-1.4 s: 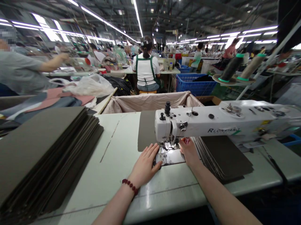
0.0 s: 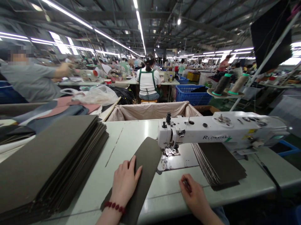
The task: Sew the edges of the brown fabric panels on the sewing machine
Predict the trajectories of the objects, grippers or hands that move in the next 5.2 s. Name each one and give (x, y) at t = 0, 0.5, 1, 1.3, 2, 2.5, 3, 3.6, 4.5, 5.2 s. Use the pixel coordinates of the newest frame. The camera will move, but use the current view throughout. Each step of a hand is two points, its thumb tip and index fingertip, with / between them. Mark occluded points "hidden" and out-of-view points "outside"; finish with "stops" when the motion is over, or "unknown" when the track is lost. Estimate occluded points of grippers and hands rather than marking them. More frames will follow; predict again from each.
brown fabric panel: (136, 178) (137, 199) (138, 201) (140, 200) (140, 200) (142, 198) (139, 198) (140, 198) (141, 195) (140, 195)
metal thread snips: (187, 186) (189, 199) (191, 215) (189, 215) (188, 213) stops
left hand: (140, 168)/(137, 159) (139, 193)/(149, 181) (178, 213)/(179, 219) (179, 213)/(181, 218) (180, 214)/(182, 219) (177, 214)/outside (177, 209)/(182, 206) (178, 208)/(183, 206) (182, 203)/(183, 206) (182, 203)/(182, 209)
right hand: (181, 183)/(183, 185) (198, 186)/(196, 188) (194, 222)/(195, 224) (192, 223)/outside (191, 217)/outside (192, 217)/(194, 223) (192, 217)/(191, 221) (192, 218)/(193, 221) (192, 217)/(194, 223) (192, 215)/(193, 222)

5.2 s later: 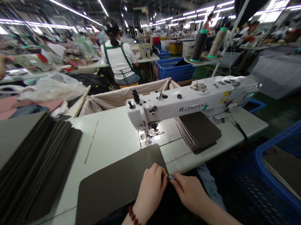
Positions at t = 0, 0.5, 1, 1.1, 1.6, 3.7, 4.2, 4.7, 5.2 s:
brown fabric panel: (121, 181) (123, 181) (131, 198) (135, 206) (122, 224) outside outside stops
brown fabric panel: (200, 129) (200, 129) (200, 129) (200, 129) (200, 129) hidden (198, 128) (148, 170) (139, 173)
metal thread snips: (172, 178) (173, 176) (183, 161) (185, 158) (179, 162) hidden hidden hidden (155, 149)
left hand: (165, 175)/(166, 179) (107, 219)/(108, 210) outside/(66, 222) outside/(69, 218) (80, 223)/outside outside unknown
right hand: (175, 181)/(177, 185) (170, 180)/(169, 171) (175, 166)/(174, 162) (178, 164)/(177, 161) (175, 170)/(175, 164) unknown

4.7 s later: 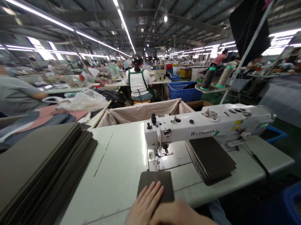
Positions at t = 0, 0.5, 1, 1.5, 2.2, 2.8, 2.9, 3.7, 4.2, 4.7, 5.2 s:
brown fabric panel: (156, 195) (145, 195) (148, 187) (148, 187) (147, 187) (146, 178) (146, 174) (144, 156) (141, 148) (140, 141) (140, 140)
left hand: (158, 210)/(164, 189) (151, 185)/(153, 167) (155, 181)/(156, 163) (155, 181)/(157, 163) (152, 177)/(156, 164) (151, 178)/(156, 165) (151, 177)/(156, 165) (151, 176)/(155, 165) (151, 177)/(154, 164) (152, 172)/(153, 156) (153, 171)/(152, 155)
right hand: (159, 221)/(151, 216) (171, 172)/(161, 162) stops

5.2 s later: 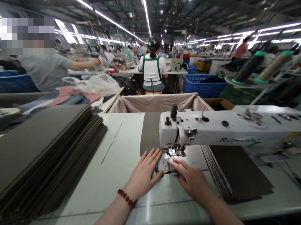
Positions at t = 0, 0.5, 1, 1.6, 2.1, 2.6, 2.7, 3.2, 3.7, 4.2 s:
brown fabric panel: (151, 134) (152, 134) (151, 135) (136, 161) (136, 196) (142, 205) stops
metal thread snips: (176, 174) (176, 173) (176, 173) hidden hidden (215, 223) (215, 224) outside outside (201, 224)
left hand: (162, 172)/(163, 153) (162, 171)/(162, 151) (162, 172)/(161, 152) (140, 160)/(137, 148) (119, 207)/(137, 189) (185, 223)/(189, 206) (189, 224)/(193, 219) (190, 221)/(192, 224) stops
right hand: (182, 176)/(171, 163) (182, 176)/(171, 162) (182, 177)/(171, 163) (183, 177)/(173, 164) (198, 179)/(190, 173) outside/(211, 223) outside outside outside outside

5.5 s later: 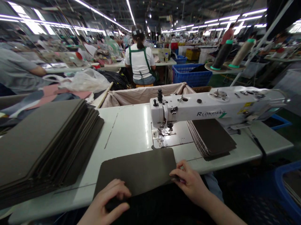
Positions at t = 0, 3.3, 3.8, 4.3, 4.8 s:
brown fabric panel: (136, 173) (51, 122) stops
brown fabric panel: (214, 136) (166, 167) (149, 170) (153, 164) (152, 163)
metal thread snips: (179, 179) hidden hidden (165, 146) (164, 146)
left hand: (126, 202)/(130, 195) (166, 177)/(172, 162) (153, 160)/(154, 149) (158, 154)/(161, 140) (157, 154)/(161, 141)
right hand: (176, 179)/(172, 177) (168, 199)/(159, 200) (169, 147)/(160, 138) stops

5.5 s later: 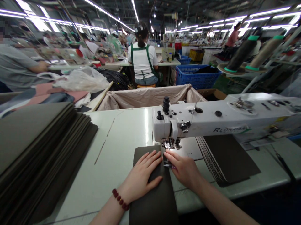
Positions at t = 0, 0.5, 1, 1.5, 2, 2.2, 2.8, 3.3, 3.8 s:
brown fabric panel: (153, 186) (152, 186) (153, 183) (152, 171) (151, 158) (151, 152) (147, 138) (145, 130) (145, 130)
left hand: (160, 177)/(164, 159) (159, 174)/(164, 158) (157, 172)/(163, 159) (157, 172)/(163, 160) (156, 172)/(163, 160) (156, 172)/(163, 160) (156, 171)/(162, 158) (159, 168)/(159, 149) (159, 167)/(158, 148)

